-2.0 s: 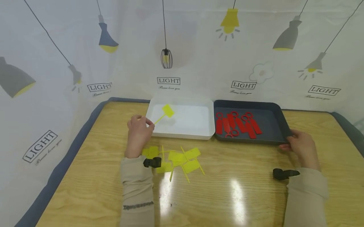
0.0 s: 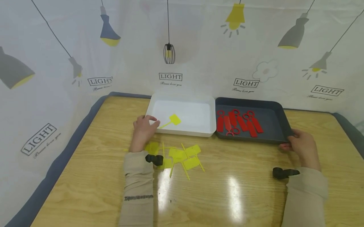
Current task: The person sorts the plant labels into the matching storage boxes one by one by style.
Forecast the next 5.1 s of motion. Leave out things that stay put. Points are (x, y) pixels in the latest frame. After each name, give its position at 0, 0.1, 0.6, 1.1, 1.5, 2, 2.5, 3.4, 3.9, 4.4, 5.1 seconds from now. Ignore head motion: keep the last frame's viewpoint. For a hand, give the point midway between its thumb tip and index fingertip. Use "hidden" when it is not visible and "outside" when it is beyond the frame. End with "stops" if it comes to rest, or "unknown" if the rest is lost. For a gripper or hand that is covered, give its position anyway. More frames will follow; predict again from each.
yellow T-shaped plant label: (167, 163) (167, 163) (167, 163) (167, 163) (167, 163) (165, 164) (174, 163) (188, 157) (190, 151) (191, 136) (170, 108)
left hand: (159, 120) (158, 118) (166, 114) (173, 130) (164, 137) (164, 141) (163, 146) (166, 152) (168, 146) (168, 135) (154, 121)

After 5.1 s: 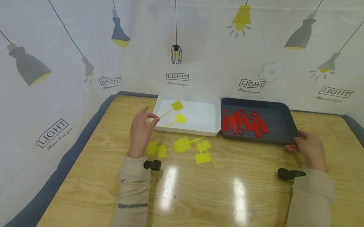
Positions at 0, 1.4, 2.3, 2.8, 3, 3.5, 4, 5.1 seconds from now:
yellow T-shaped plant label: (176, 107) (176, 113) (177, 117) stops
left hand: (160, 119) (162, 122) (162, 122) (160, 114) (158, 117) (154, 128) (153, 143) (150, 146)

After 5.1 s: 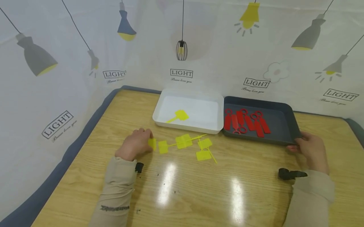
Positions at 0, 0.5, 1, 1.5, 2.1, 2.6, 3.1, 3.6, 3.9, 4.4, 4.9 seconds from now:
yellow T-shaped plant label: (152, 144) (151, 145) (151, 146) (151, 145) (153, 147) (154, 146) (153, 146) (154, 145) (153, 144) (158, 139) (164, 133)
left hand: (153, 141) (147, 141) (143, 144) (152, 142) (154, 144) (155, 145) (154, 145) (157, 145) (156, 142) (161, 137) (168, 132)

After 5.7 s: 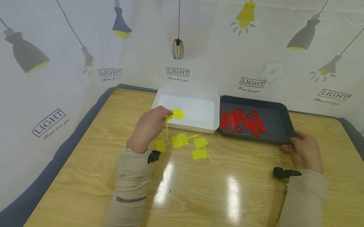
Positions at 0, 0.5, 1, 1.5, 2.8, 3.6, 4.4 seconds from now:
yellow T-shaped plant label: (168, 118) (170, 108) (174, 107) (180, 118) (184, 122) stops
left hand: (170, 117) (175, 108) (175, 110) (181, 115) (186, 124) (180, 127) (165, 140)

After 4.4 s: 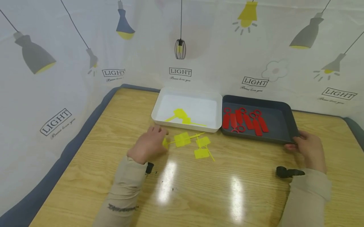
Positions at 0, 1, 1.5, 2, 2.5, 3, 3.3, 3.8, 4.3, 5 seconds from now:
yellow T-shaped plant label: (166, 143) (164, 144) (165, 144) hidden hidden hidden (165, 155) (169, 152) (171, 152) (172, 148)
left hand: (167, 140) (166, 143) (164, 142) (168, 142) (171, 138) (172, 142) (176, 139) (180, 133) (179, 133) (177, 128)

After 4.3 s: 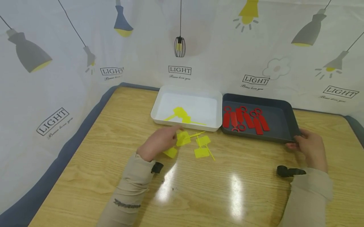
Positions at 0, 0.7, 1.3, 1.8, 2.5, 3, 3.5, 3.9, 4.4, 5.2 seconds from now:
yellow T-shaped plant label: (171, 152) (172, 148) (181, 139) (192, 131) (197, 124) (198, 111) (197, 118) (197, 118) (197, 113) (198, 112)
left hand: (179, 133) (177, 128) (178, 122) (181, 121) (189, 114) (187, 111) (185, 115) (184, 117) (184, 121) (189, 118)

